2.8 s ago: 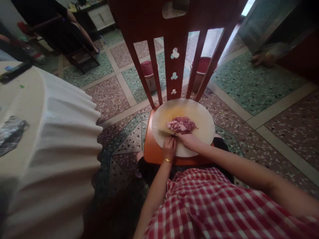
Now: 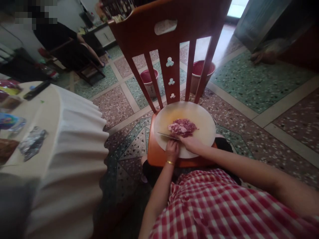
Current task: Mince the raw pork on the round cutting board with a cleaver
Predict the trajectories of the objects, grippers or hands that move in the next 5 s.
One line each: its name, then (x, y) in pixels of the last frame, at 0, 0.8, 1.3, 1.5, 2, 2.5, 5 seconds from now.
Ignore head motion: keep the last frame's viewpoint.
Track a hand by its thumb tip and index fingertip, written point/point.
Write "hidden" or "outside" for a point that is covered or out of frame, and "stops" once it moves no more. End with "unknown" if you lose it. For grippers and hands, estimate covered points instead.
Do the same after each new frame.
steel cleaver: (167, 136) (165, 136) (172, 137) (168, 136) (178, 136) (165, 135) (190, 134)
waste bin with red liner: (202, 76) (202, 76) (202, 76) (202, 76) (202, 76) (202, 76) (219, 82)
right hand: (185, 141)/(181, 139) (181, 141)/(178, 140) (188, 144)/(183, 141) (184, 142)/(181, 141) (193, 146)/(190, 143) (181, 141)/(178, 140) (220, 100)/(219, 102)

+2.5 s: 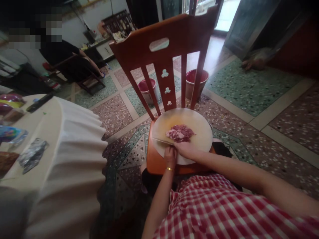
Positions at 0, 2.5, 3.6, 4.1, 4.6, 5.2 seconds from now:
steel cleaver: (163, 141) (188, 140) (188, 140) (188, 140) (177, 144) (175, 141)
waste bin with red liner: (196, 84) (213, 88) (267, 174) stops
right hand: (179, 147)/(177, 146) (216, 105)/(215, 107) (259, 202)/(248, 196) (258, 194)/(247, 191) (190, 172)/(186, 159) (192, 151)/(191, 148)

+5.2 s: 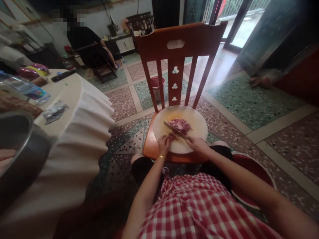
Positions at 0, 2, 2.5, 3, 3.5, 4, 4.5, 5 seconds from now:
steel cleaver: (173, 130) hidden hidden hidden (167, 134) (175, 132) (163, 132) (173, 132)
left hand: (168, 139)/(169, 137) (173, 144)/(174, 140) (173, 144)/(172, 141) (171, 141)/(172, 137) stops

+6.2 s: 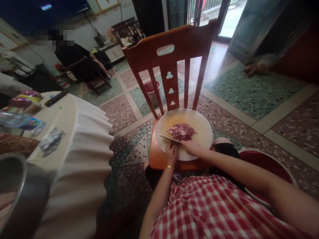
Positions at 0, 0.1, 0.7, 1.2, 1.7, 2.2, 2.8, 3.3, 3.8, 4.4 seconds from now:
steel cleaver: (169, 139) (175, 138) (163, 140) (177, 138) (163, 138) (174, 142) (177, 140) (167, 139) (166, 140) (165, 141)
right hand: (183, 144)/(182, 144) (187, 145)/(187, 144) (175, 144)/(171, 141) (192, 145)/(191, 144) (175, 140)/(173, 140) (191, 150)/(190, 149) (190, 147)/(188, 145) (181, 145)/(179, 144) unknown

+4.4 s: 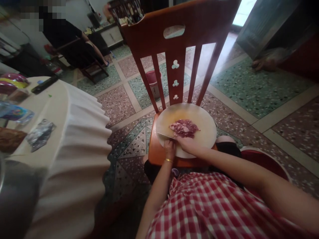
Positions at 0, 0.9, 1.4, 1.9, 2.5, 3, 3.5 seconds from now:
steel cleaver: (167, 137) (166, 137) (181, 136) (161, 136) (184, 115) (180, 118) (184, 122)
left hand: (173, 143)/(175, 143) (173, 143)/(174, 143) (173, 144)/(174, 142) (171, 143)/(173, 143) (175, 135)/(176, 132) (175, 145)/(177, 142) (175, 145)/(177, 143)
right hand: (181, 142)/(177, 139) (183, 144)/(178, 139) (195, 146)/(194, 145) (176, 141)/(174, 141) (198, 131)/(195, 129) (193, 131)/(191, 126) (197, 130)/(195, 127)

